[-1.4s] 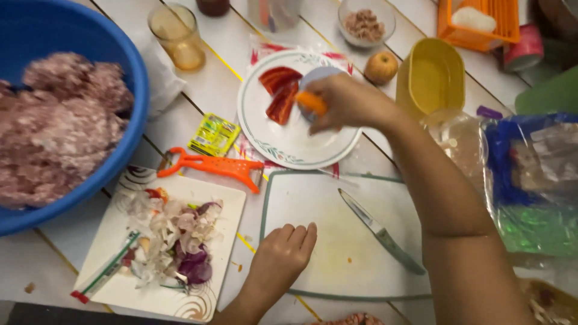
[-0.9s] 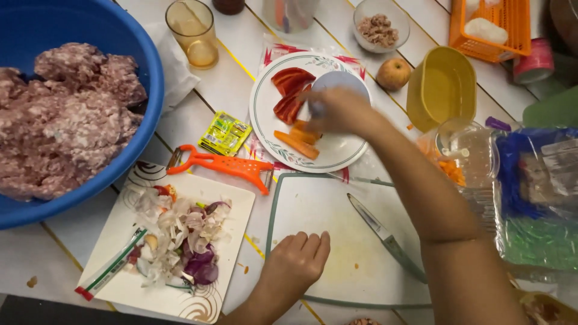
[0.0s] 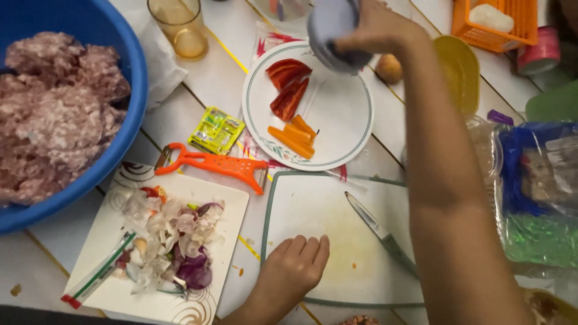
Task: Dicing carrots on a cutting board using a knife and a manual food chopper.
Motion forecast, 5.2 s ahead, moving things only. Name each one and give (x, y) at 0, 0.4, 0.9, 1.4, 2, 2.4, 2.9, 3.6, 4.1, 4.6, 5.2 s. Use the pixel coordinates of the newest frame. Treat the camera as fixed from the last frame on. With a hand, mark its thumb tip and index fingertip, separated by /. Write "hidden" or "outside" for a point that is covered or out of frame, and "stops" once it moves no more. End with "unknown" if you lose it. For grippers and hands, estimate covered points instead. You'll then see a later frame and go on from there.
lavender food chopper lid: (338, 34) (320, 43) (368, 60) (368, 60) (368, 60) (368, 60) (328, 80) (203, 114) stops
short carrot stick: (304, 126) (304, 126) (304, 126) (304, 126) (304, 126) (304, 126) (304, 126) (304, 126) (304, 126) (306, 130) (320, 111)
white plastic fork: hidden hidden hidden (390, 57) (376, 118) (364, 122) stops
right hand: (335, 47)/(348, 2) (317, 46)/(331, 21) (320, 103)/(315, 109) (365, 68)/(351, 74) (377, 131)/(367, 127) (361, 124)/(345, 75) (317, 97)/(326, 47) (184, 120)/(182, 74) (297, 97)/(293, 87) (312, 123)/(311, 124) (304, 133)/(296, 136)

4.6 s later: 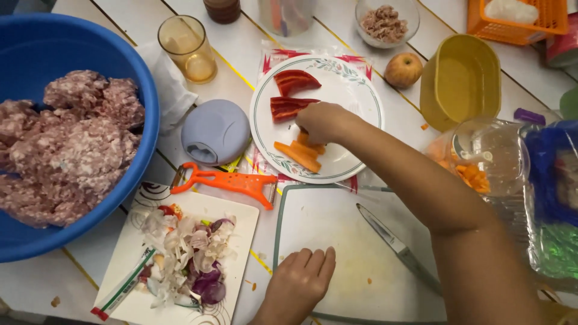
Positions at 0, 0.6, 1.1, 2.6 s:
bunch of carrot sticks: (299, 155) (288, 151) (311, 153) (311, 153)
short carrot stick: (312, 143) (326, 124) (307, 127) (361, 265)
green-handled knife: (399, 247) (399, 247) (399, 247) (410, 253)
left hand: (319, 258)/(330, 250) (322, 259)/(331, 253) (318, 257)/(330, 251) (358, 274)/(359, 268)
right hand: (318, 136)/(317, 137) (310, 146)/(303, 149) (320, 163)/(314, 152) (426, 281)/(425, 259)

